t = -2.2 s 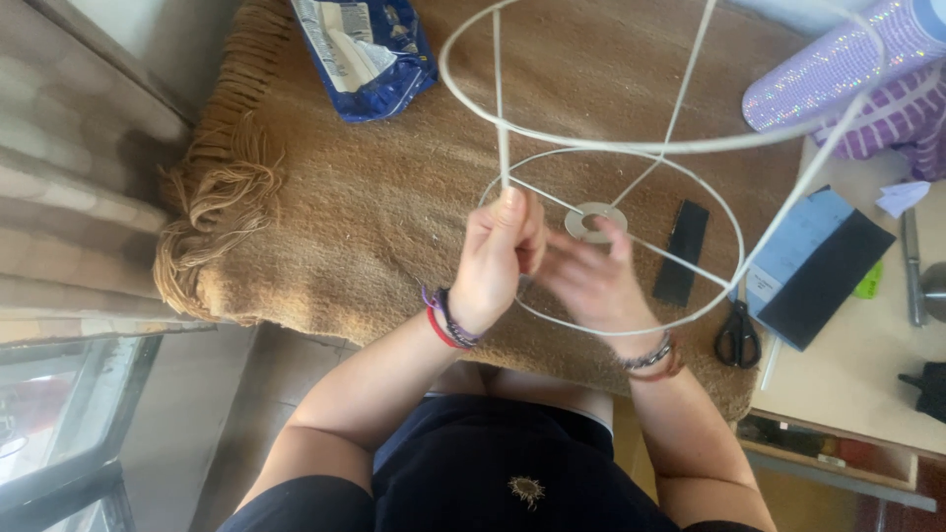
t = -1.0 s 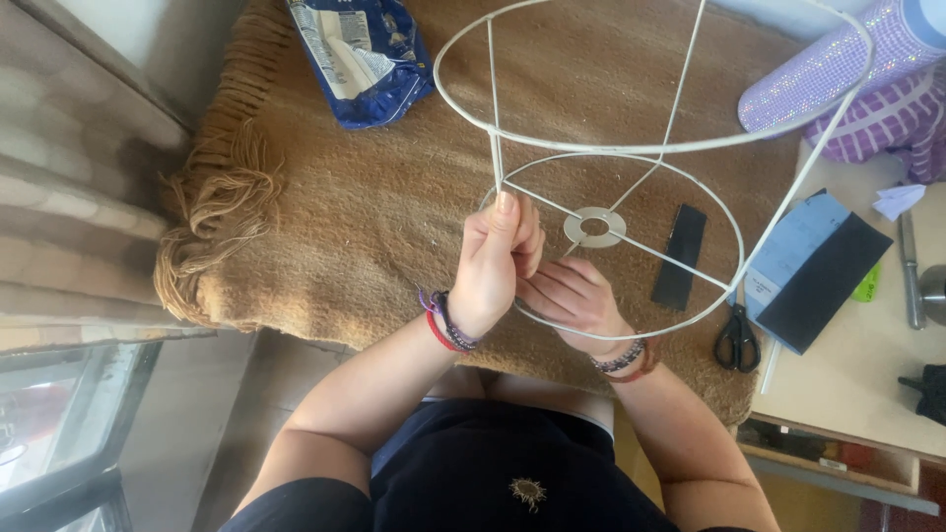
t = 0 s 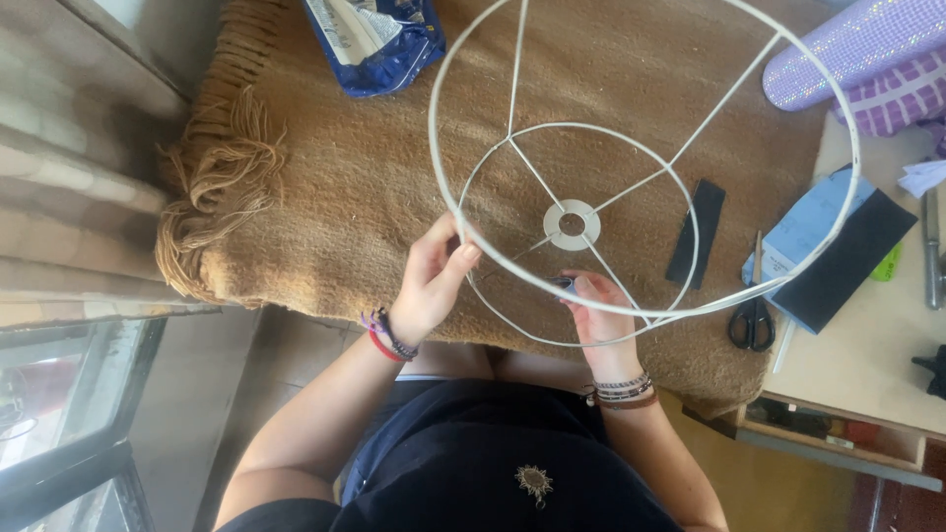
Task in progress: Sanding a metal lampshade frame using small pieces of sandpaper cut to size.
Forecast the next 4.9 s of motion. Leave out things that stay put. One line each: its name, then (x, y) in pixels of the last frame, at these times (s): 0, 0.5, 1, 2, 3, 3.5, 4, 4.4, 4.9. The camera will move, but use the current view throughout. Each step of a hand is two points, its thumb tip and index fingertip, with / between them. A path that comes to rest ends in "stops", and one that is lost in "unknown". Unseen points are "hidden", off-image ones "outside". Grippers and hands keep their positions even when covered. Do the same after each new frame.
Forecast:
white wire lampshade frame: (618, 174) (615, 170) (631, 131) (648, 138) (655, 137) (647, 133) (655, 143) (650, 135) (610, 107)
small blue-backed sandpaper piece: (566, 284) (578, 278) (586, 248) (545, 265) (566, 243) (546, 259) (567, 242) (539, 268) (607, 270)
left hand: (473, 241)/(479, 253) (485, 279)/(483, 265) (531, 275)/(517, 282) (537, 283)/(522, 281) (545, 280)/(524, 280) (545, 283)/(527, 281) (544, 282)/(523, 281) (543, 281)/(524, 281) (527, 265)/(516, 276)
right hand: (576, 279)/(570, 274) (578, 270)/(582, 261) (575, 256)/(590, 227) (551, 237)/(548, 234) (575, 224)/(568, 214) (562, 233)/(559, 228) (580, 220)/(574, 212) (555, 240)/(553, 236) (611, 260)/(604, 250)

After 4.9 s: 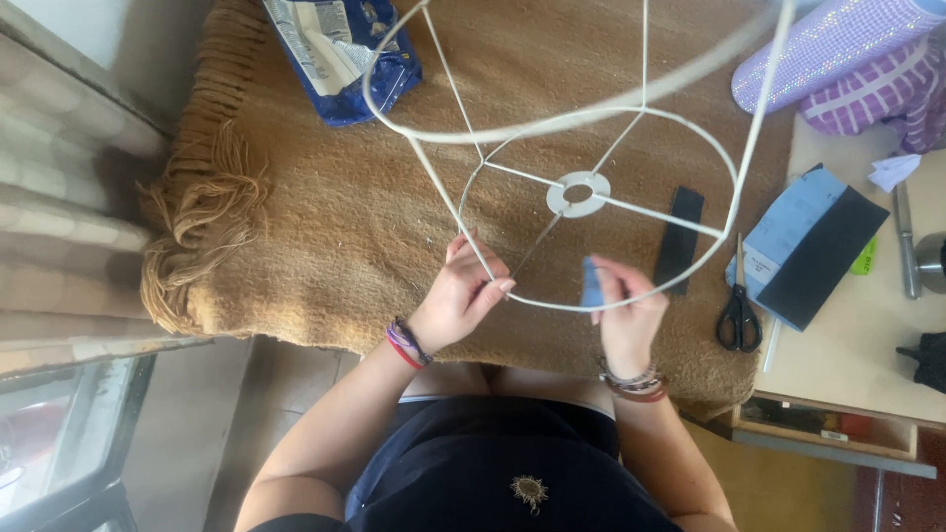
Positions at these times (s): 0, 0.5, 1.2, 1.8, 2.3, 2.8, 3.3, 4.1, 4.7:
white wire lampshade frame: (584, 126) (527, 91) (546, 143) (561, 147) (558, 143) (557, 140) (560, 130) (557, 195) (555, 177)
small blue-backed sandpaper piece: (593, 282) (615, 290) (572, 278) (562, 301) (553, 301) (546, 301) (649, 266) (622, 264) (530, 223)
left hand: (514, 283)/(504, 294) (481, 271)/(515, 316) (491, 295)/(514, 343) (491, 297)/(509, 347) (487, 296)/(504, 346) (485, 294)/(504, 344) (472, 283)/(502, 339) (454, 279)/(510, 307) (483, 317)/(492, 327)
right hand: (596, 272)/(589, 262) (622, 286)/(616, 264) (542, 303)/(565, 244) (559, 303)/(537, 274) (560, 297)/(546, 262) (555, 296)/(539, 270) (650, 283)/(630, 244) (625, 260)/(618, 241) (552, 230)/(523, 221)

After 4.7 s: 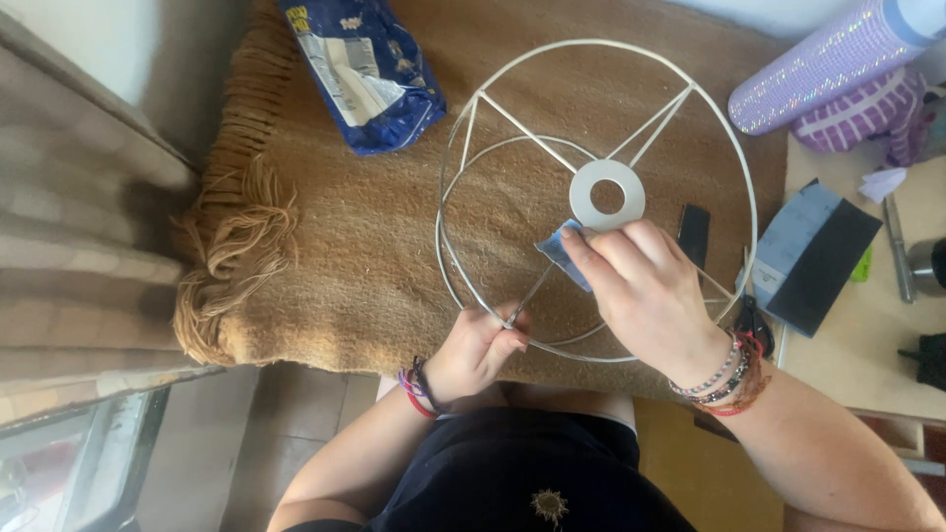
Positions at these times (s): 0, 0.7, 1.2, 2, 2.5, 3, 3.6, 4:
small blue-backed sandpaper piece: (566, 251) (551, 272) (546, 280) (560, 265) (520, 319) (518, 326) (510, 340) (509, 350)
left hand: (522, 341)/(527, 349) (523, 340)/(528, 349) (521, 339)/(529, 346) (522, 337)/(527, 348) (520, 343)/(520, 342) (524, 341)/(518, 347) (538, 333)/(520, 323) (524, 331)/(515, 330)
right hand: (588, 257)/(560, 249) (593, 268)/(558, 258) (592, 266)/(550, 255) (592, 262)/(553, 250) (555, 303)/(520, 283) (531, 331)/(516, 320) (528, 343)/(502, 335) (530, 349)/(496, 333)

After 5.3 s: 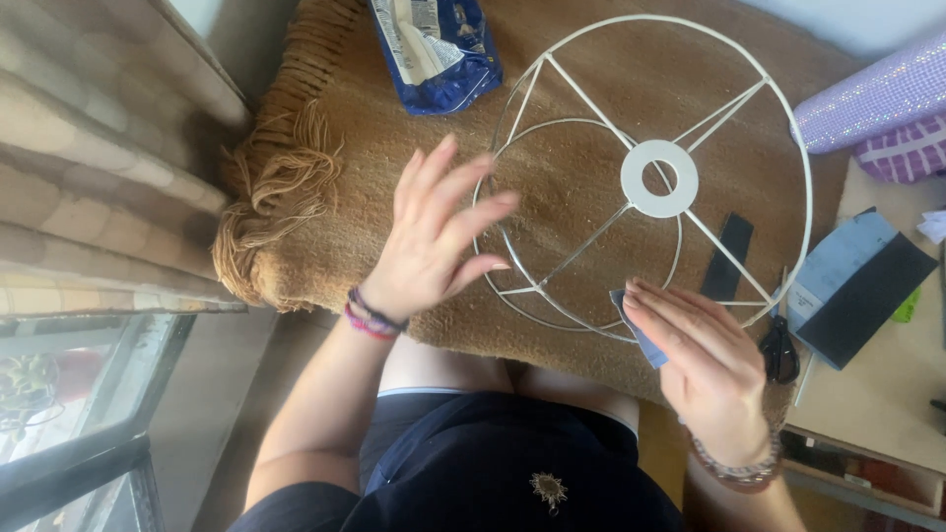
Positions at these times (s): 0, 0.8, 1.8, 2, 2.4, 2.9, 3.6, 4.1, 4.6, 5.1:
white wire lampshade frame: (636, 185) (672, 302) (693, 301) (695, 305) (695, 320) (695, 315) (626, 307) (617, 314) (625, 331) (628, 330)
small blue-backed sandpaper piece: (637, 325) (813, 283) (862, 246) (864, 253) (838, 271) (839, 259) (822, 182) (833, 150) (717, 178) (747, 192)
left hand: (507, 264)/(506, 206) (774, 235)/(755, 194) (759, 222)/(703, 201) (757, 232)/(708, 207) (754, 248)/(704, 222) (750, 244)/(697, 223) (632, 118)/(620, 158) (607, 119)/(600, 154) (653, 151)/(633, 163) (666, 159)/(641, 169)
right hand: (645, 320)/(629, 309) (823, 273)/(804, 271) (833, 230)/(863, 218) (850, 250)/(861, 235) (864, 257)/(863, 251) (847, 255)/(863, 247) (844, 162)/(837, 146) (860, 127)/(845, 113) (715, 171)/(714, 160) (750, 181)/(742, 178)

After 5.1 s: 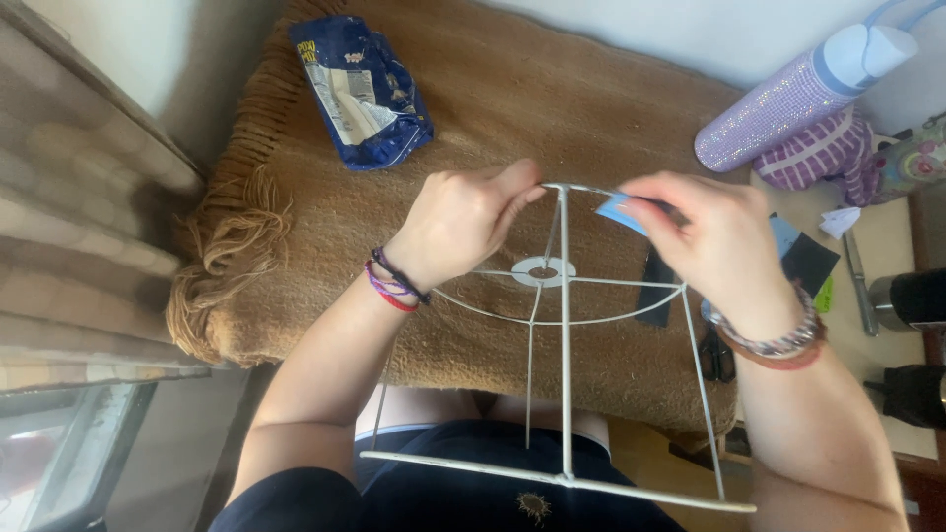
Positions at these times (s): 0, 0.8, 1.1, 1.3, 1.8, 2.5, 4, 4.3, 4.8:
white wire lampshade frame: (550, 344) (550, 332) (559, 348) (550, 341) (549, 350) (542, 342) (527, 344) (534, 348) (532, 350)
small blue-backed sandpaper piece: (622, 211) (636, 210) (600, 202) (632, 221) (606, 216) (586, 196) (631, 230) (599, 211) (631, 223)
left hand: (544, 191)/(531, 201) (532, 183)/(524, 192) (545, 188)/(532, 200) (539, 188)/(522, 202) (534, 189)/(514, 207) (524, 184)/(507, 200) (496, 188)/(485, 199) (508, 192)/(498, 204) (502, 199)/(491, 213)
right hand: (623, 203)/(617, 201) (636, 202)/(634, 201) (616, 199)/(610, 200) (636, 212)/(630, 209) (611, 202)/(599, 201) (603, 194)/(599, 196) (637, 217)/(633, 209) (608, 205)/(601, 201) (641, 225)/(637, 220)

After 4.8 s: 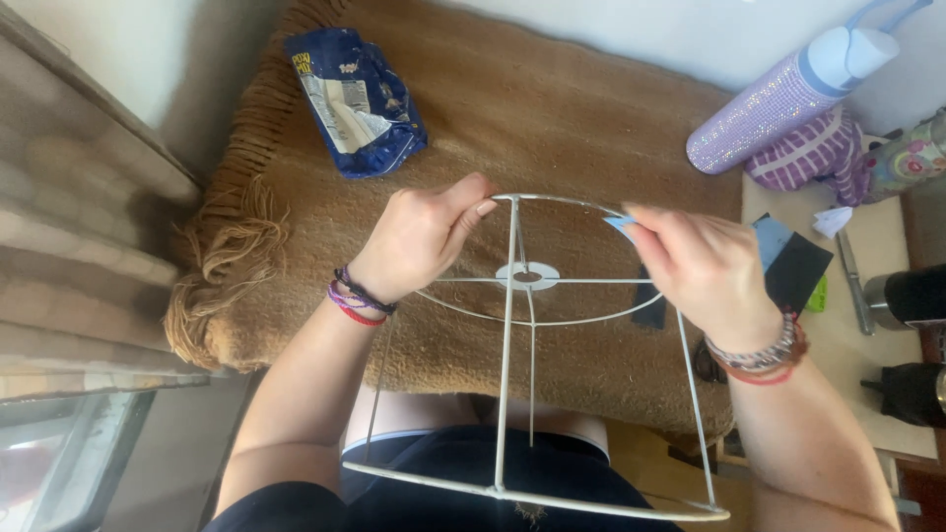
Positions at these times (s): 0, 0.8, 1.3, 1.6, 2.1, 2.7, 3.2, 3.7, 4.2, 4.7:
white wire lampshade frame: (525, 352) (528, 357) (527, 368) (522, 366) (522, 363) (523, 364) (522, 371) (533, 378) stops
small blue-backed sandpaper piece: (621, 225) (638, 251) (622, 259) (644, 270) (625, 258) (605, 246) (636, 265) hidden hidden hidden
left hand: (492, 202)/(482, 217) (495, 204)/(485, 219) (496, 210)/(486, 218) (486, 209)/(479, 225) (483, 210)/(479, 229) (468, 219)/(468, 231) (459, 215)/(465, 232) (487, 226)/(478, 238) (512, 232)/(503, 249) (499, 242)/(491, 253)
right hand: (630, 227)/(627, 221) (640, 228)/(635, 225) (618, 233)/(607, 237) (646, 240)/(632, 242) (618, 234)/(603, 238) (614, 241)/(601, 236) (642, 249)/(640, 247) (602, 237)/(598, 229) (583, 235)/(571, 223) (620, 255)/(611, 239)

